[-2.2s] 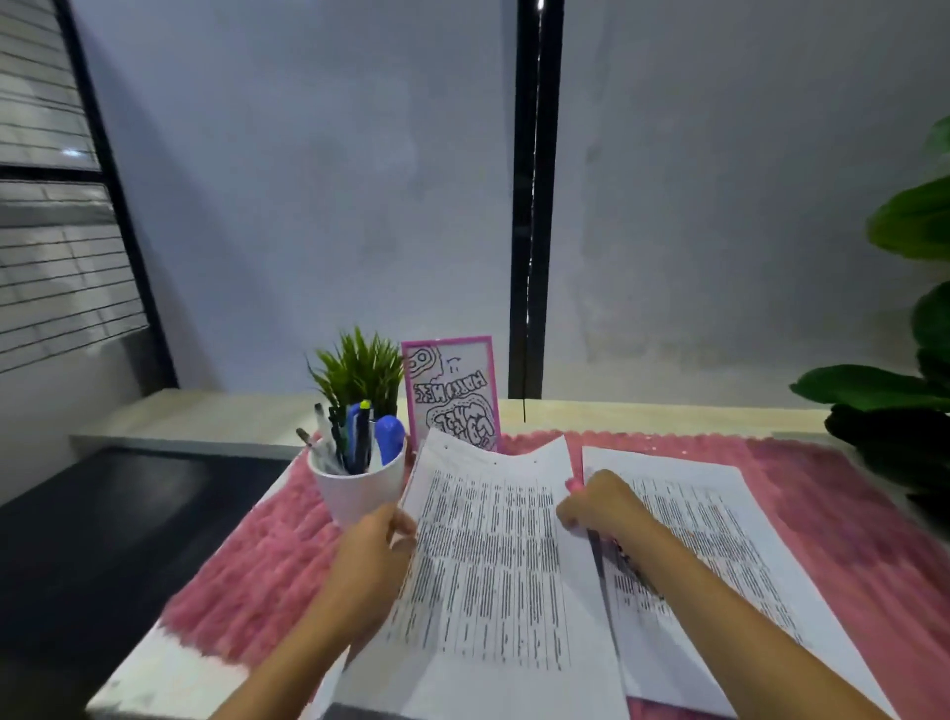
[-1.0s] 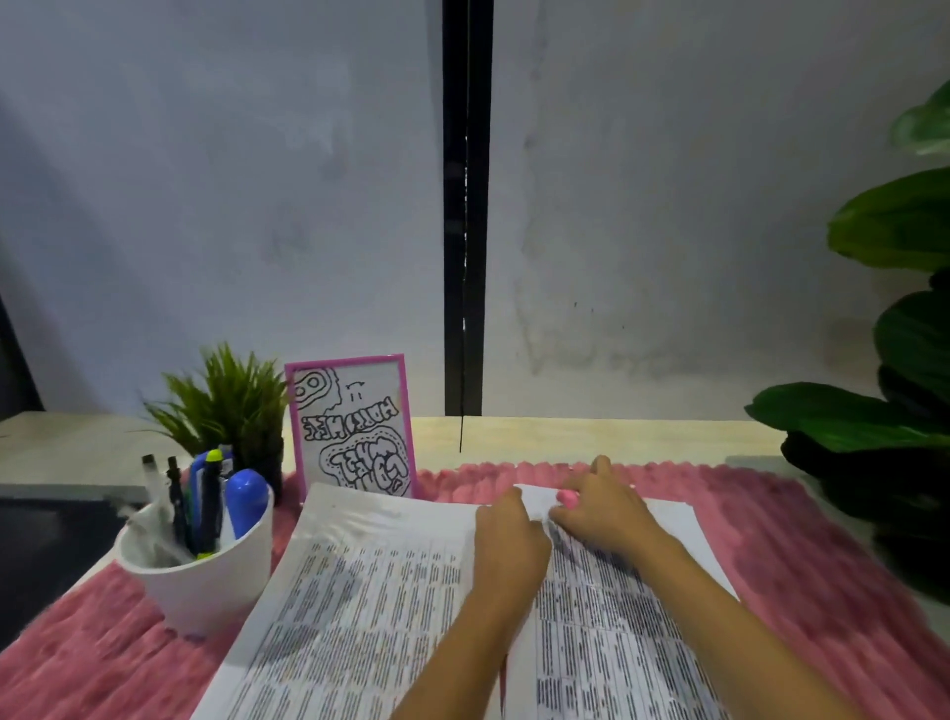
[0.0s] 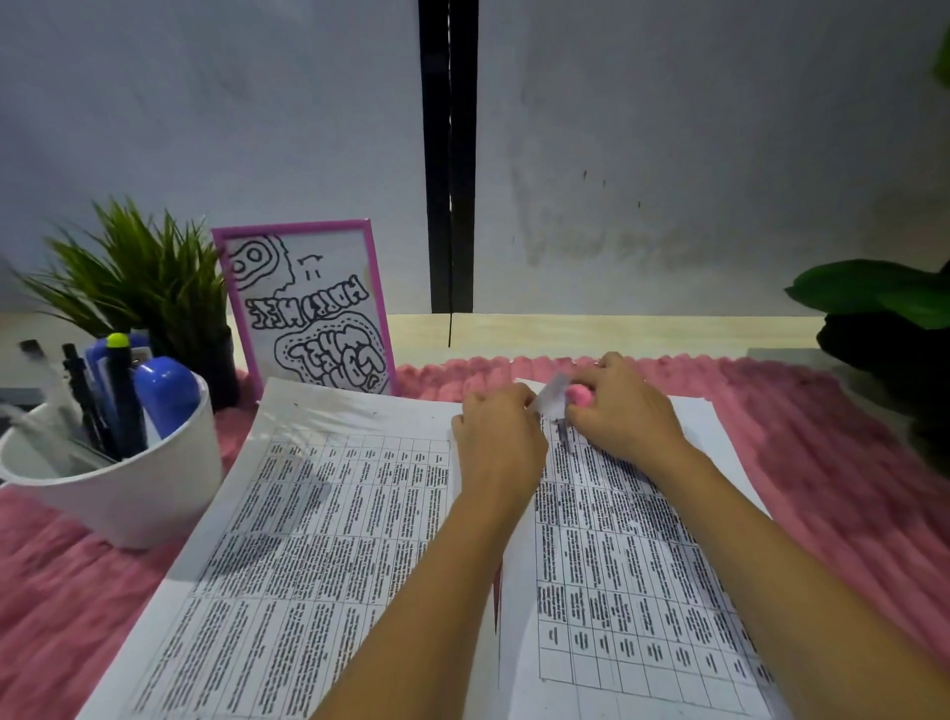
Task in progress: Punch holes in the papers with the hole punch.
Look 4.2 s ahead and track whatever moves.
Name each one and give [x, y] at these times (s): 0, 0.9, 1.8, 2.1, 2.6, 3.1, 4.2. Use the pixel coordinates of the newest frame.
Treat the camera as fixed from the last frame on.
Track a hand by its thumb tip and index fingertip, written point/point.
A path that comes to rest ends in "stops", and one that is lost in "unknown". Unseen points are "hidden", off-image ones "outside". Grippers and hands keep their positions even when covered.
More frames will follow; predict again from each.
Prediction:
pink-handled hole punch: [583, 398] [587, 396] [584, 388] [630, 383] [778, 423] [612, 361] [605, 379]
printed paper sheet: [623, 534] [628, 535] [627, 525] [631, 518] [639, 516] [651, 529] [635, 529]
left hand: [525, 400]/[537, 401] [521, 414]/[533, 403] [519, 408]/[533, 397] [539, 373]/[518, 355] [559, 385]/[555, 374] [560, 376]/[566, 377] [536, 356]/[525, 359]
right hand: [572, 390]/[564, 381] [572, 393]/[571, 395] [566, 402]/[569, 412] [574, 368]/[573, 365] [695, 386]/[689, 330] [581, 380]/[550, 347] [562, 388]/[552, 375]

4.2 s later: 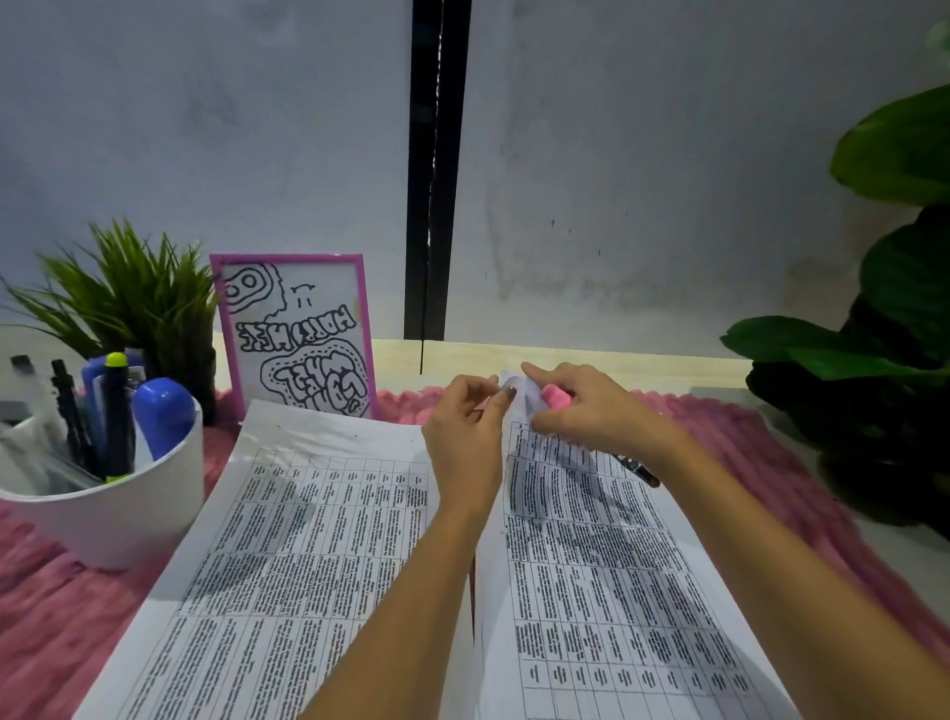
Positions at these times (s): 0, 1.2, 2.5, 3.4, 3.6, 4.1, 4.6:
pink-handled hole punch: [572, 411] [606, 401] [587, 322] [580, 338] [576, 341] [576, 350] [576, 353]
left hand: [511, 388]/[502, 391] [556, 419]/[561, 402] [538, 405]/[545, 405] [535, 405]/[538, 427] [533, 403]/[537, 426] [539, 407]/[541, 408] [537, 408]/[537, 407]
right hand: [533, 419]/[524, 406] [565, 400]/[550, 352] [599, 273]/[592, 250] [615, 264]/[576, 289] [614, 264]/[573, 291] [596, 287]/[580, 307] [594, 288]/[568, 306]

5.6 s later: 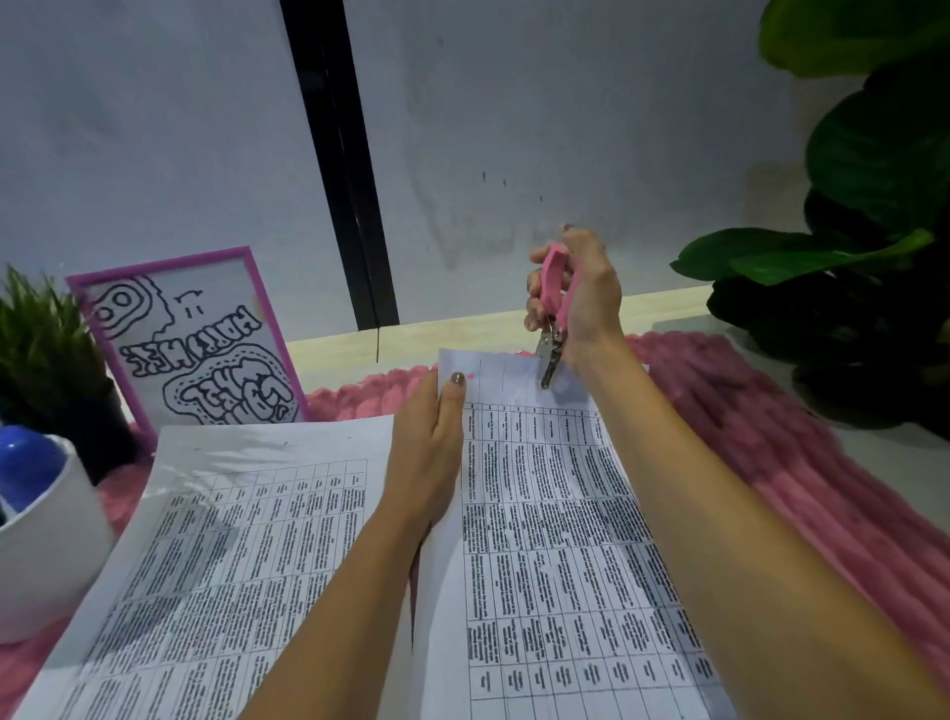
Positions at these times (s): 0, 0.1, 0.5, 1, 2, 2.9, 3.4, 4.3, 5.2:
pink-handled hole punch: [554, 313] [557, 312] [560, 314] [552, 328] [637, 320] [631, 334] [626, 326] [663, 325] [746, 267]
printed paper sheet: [552, 524] [553, 523] [553, 525] [554, 524] [558, 519] [559, 524] [550, 523] [526, 519] [553, 280]
left hand: [455, 371]/[472, 398] [454, 372]/[470, 397] [456, 371]/[470, 399] [493, 406]/[489, 396] [490, 397]/[481, 381] [493, 401]/[491, 393] [511, 365]/[507, 339] [574, 354]/[561, 355] [465, 274]/[472, 280]
right hand: [560, 231]/[533, 260] [562, 231]/[535, 261] [565, 244]/[545, 264] [548, 265]/[540, 281] [662, 251]/[626, 259] [637, 276]/[629, 289] [649, 247]/[619, 269] [632, 256]/[642, 232] [702, 181]/[694, 208]

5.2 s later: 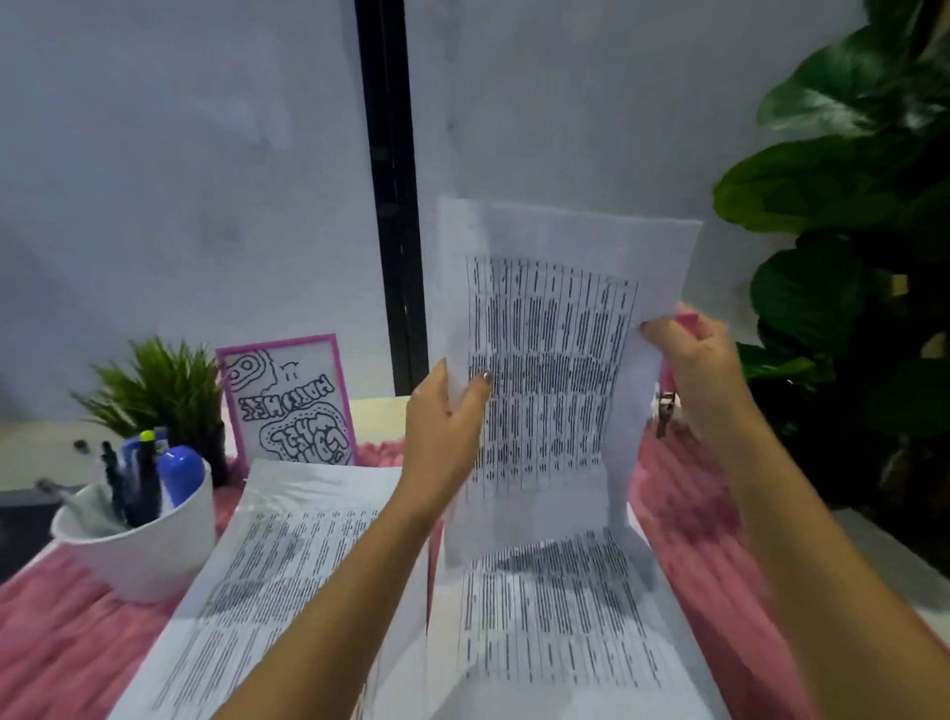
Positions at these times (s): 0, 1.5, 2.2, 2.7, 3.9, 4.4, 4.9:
pink-handled hole punch: [669, 377] [421, 518] [493, 455] [498, 455] stops
printed paper sheet: [546, 374] [311, 598] [296, 583] stops
printed paper sheet: [557, 616] [557, 616] [557, 616] [527, 530] [520, 549] [519, 548] [513, 545]
left hand: [484, 369]/[489, 373] [174, 650]/[212, 601] [444, 497]/[450, 466] [472, 475]/[456, 438] [461, 480]/[461, 458] [459, 484]/[465, 461] [469, 470]/[466, 438]
right hand: [639, 321]/[635, 337] [401, 521]/[434, 516] [487, 448]/[488, 447] [487, 450]/[492, 458] [486, 453]/[488, 454] stops

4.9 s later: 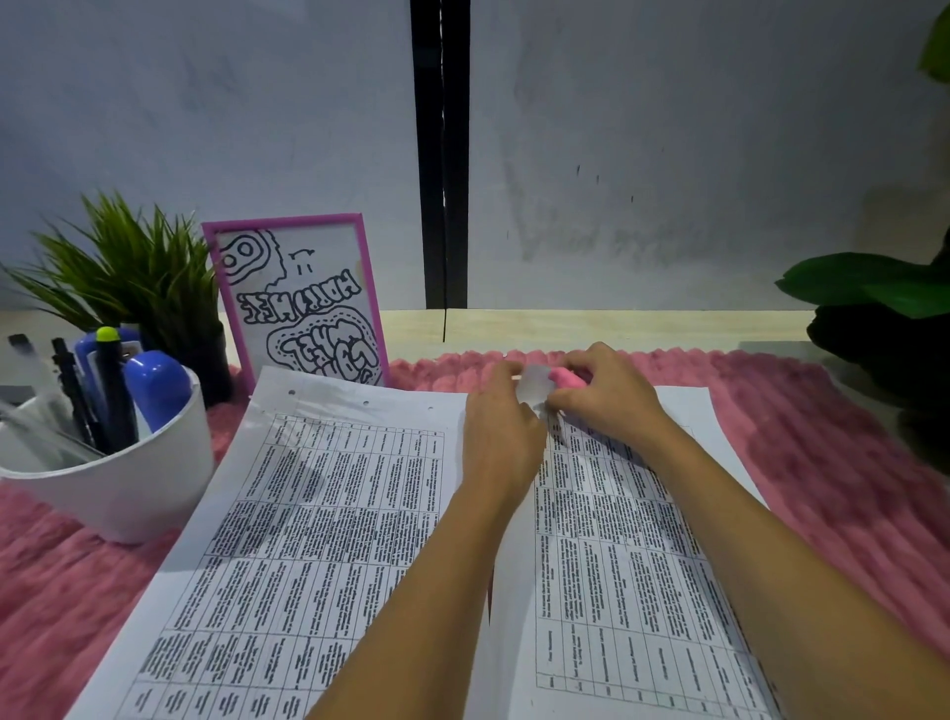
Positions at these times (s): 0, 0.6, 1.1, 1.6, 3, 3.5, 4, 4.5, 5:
pink-handled hole punch: [572, 383] [593, 376] [598, 366] [588, 365] [613, 360] [610, 355] [587, 280] [568, 291] [566, 307]
printed paper sheet: [620, 523] [623, 526] [629, 531] [630, 539] [630, 547] [619, 545] [597, 528] [596, 531] [598, 540]
left hand: [532, 405]/[529, 364] [529, 372]/[534, 364] [548, 357]/[552, 365] [522, 336]/[540, 338] [556, 363]/[571, 370] [521, 352]/[530, 376] [520, 353]/[529, 374] [530, 347]/[531, 372] [532, 348]/[532, 380]
right hand: [547, 392]/[556, 394] [551, 371]/[540, 366] [553, 369]/[546, 367] [541, 366]/[535, 368] [570, 366]/[558, 352] [563, 356]/[541, 308] [621, 204]/[590, 210] [580, 207]/[558, 223] [580, 231]/[565, 246]

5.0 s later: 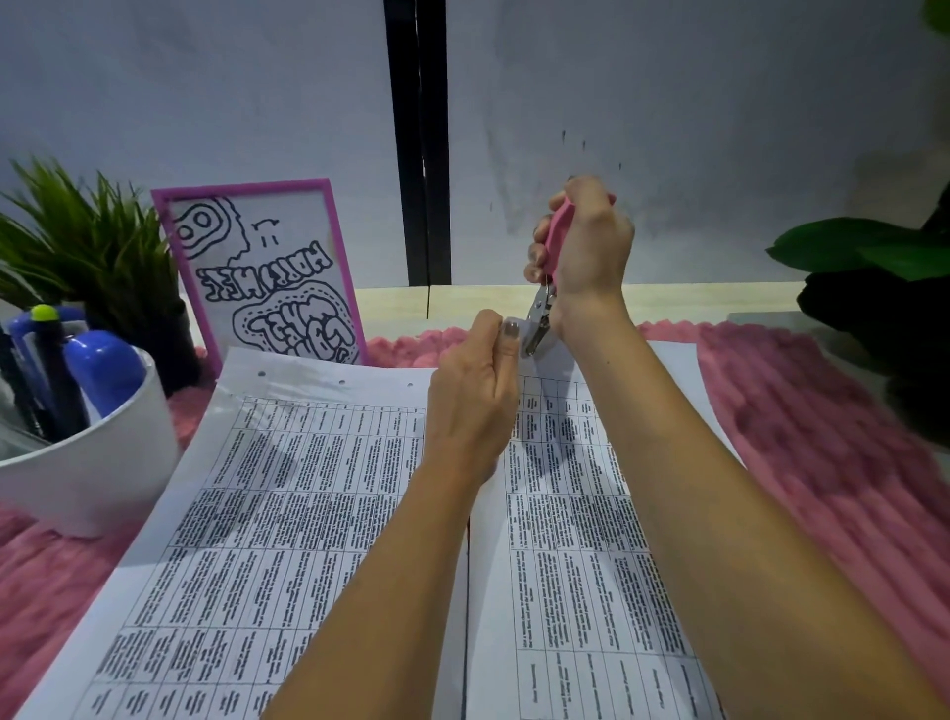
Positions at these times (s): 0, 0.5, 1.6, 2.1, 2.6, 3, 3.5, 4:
pink-handled hole punch: [549, 278] [549, 290] [616, 276] [627, 277] [622, 288] [623, 275] [636, 277] [619, 273]
left hand: [514, 321]/[515, 355] [515, 375]/[529, 387] [521, 334]/[513, 378] [520, 344]/[531, 374] [521, 349]/[542, 373] [563, 370]/[548, 348] [561, 361]/[549, 356] [568, 360]/[543, 341]
right hand: [563, 195]/[548, 211] [562, 223]/[549, 235] [636, 186]/[608, 208] [636, 183]/[613, 212] [632, 208]/[623, 229] [630, 189]/[607, 208] [652, 194]/[619, 202] [626, 203]/[600, 196]

